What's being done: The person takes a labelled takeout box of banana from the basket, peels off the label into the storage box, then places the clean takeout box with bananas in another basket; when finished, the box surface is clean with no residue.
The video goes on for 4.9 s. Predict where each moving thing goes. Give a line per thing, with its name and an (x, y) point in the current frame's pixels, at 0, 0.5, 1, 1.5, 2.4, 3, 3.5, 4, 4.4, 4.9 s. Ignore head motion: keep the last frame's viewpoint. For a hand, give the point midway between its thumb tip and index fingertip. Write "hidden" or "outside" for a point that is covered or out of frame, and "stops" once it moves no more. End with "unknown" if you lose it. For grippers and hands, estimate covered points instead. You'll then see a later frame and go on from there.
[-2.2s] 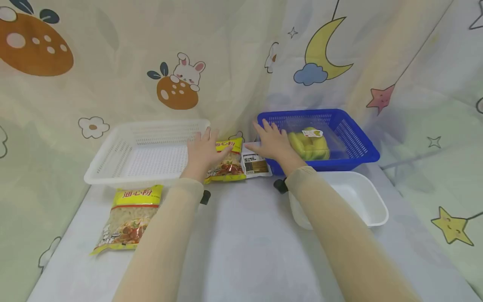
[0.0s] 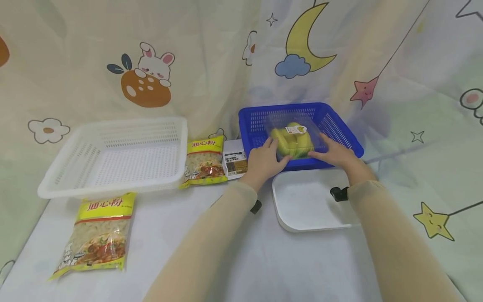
clear plastic takeout box of bananas: (293, 138) (295, 138) (296, 138) (295, 139) (297, 135) (299, 133) (300, 130) (295, 131) (290, 135) (286, 135)
white banana label sticker: (296, 129) (297, 130) (298, 128) (296, 129) (297, 125) (301, 119) (303, 113) (298, 113) (293, 118) (289, 118)
left hand: (285, 148) (279, 150) (276, 154) (274, 157) (274, 152) (270, 147) (265, 133) (259, 114) (256, 110) (251, 112)
right hand: (317, 141) (317, 140) (318, 140) (316, 139) (322, 133) (332, 127) (339, 121) (338, 119) (335, 122) (335, 117)

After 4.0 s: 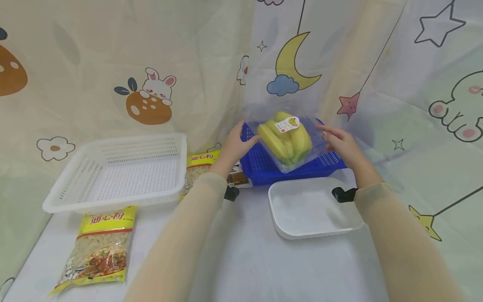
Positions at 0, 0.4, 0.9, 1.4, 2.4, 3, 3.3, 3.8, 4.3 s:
clear plastic takeout box of bananas: (285, 140) (281, 144) (278, 144) (265, 146) (224, 186) (210, 219) (213, 224) (215, 228) (216, 228)
white banana label sticker: (288, 124) (284, 129) (280, 129) (267, 134) (224, 177) (210, 210) (212, 214) (215, 218) (215, 219)
left hand: (253, 126) (250, 123) (245, 125) (231, 137) (184, 204) (171, 240) (175, 246) (179, 249) (179, 249)
right hand: (324, 129) (321, 132) (321, 127) (311, 125) (266, 157) (247, 188) (248, 191) (250, 197) (247, 197)

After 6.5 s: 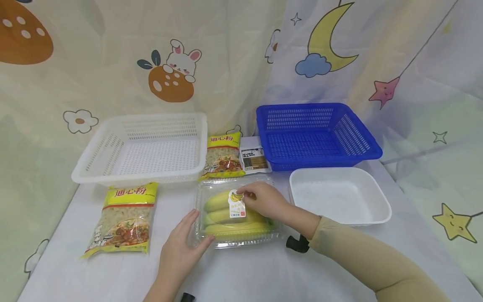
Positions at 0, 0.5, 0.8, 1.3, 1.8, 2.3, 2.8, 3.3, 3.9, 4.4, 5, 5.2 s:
white banana label sticker: (237, 204) (237, 202) (239, 198) (271, 186) (305, 182) (318, 184) (325, 186) (326, 186) (323, 189) (319, 193) (312, 195) (311, 195)
right hand: (242, 197) (241, 196) (244, 192) (279, 181) (316, 177) (329, 180) (337, 182) (338, 183) (334, 186) (328, 187) (320, 191) (320, 192)

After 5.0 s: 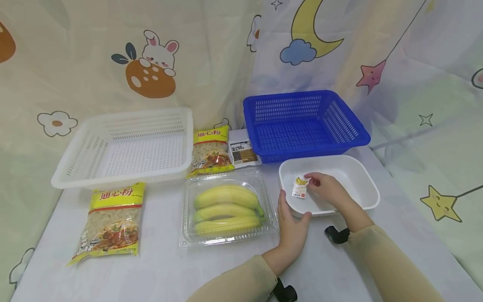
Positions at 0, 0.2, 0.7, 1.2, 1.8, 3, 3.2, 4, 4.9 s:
clear plastic takeout box of bananas: (227, 209) (227, 209) (227, 209) (227, 209) (227, 209) (226, 208) (227, 207) (217, 196) (147, 132)
left hand: (298, 201) (298, 202) (299, 202) (308, 202) (247, 191) (195, 217) (195, 216) (176, 208) (106, 139)
right hand: (310, 182) (310, 183) (311, 180) (311, 177) (283, 194) (264, 209) (264, 208) (259, 198) (188, 131)

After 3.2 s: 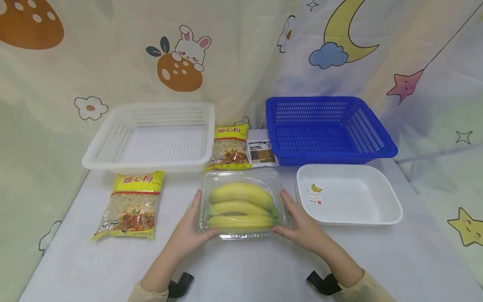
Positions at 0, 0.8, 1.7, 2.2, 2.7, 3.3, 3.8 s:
clear plastic takeout box of bananas: (241, 205) (234, 193) (173, 124) (165, 124) (163, 128) (164, 139) (164, 143)
left hand: (210, 210) (194, 199) (135, 127) (127, 126) (128, 130) (131, 138) (133, 143)
right hand: (280, 210) (276, 199) (211, 126) (195, 124) (187, 127) (184, 135) (185, 141)

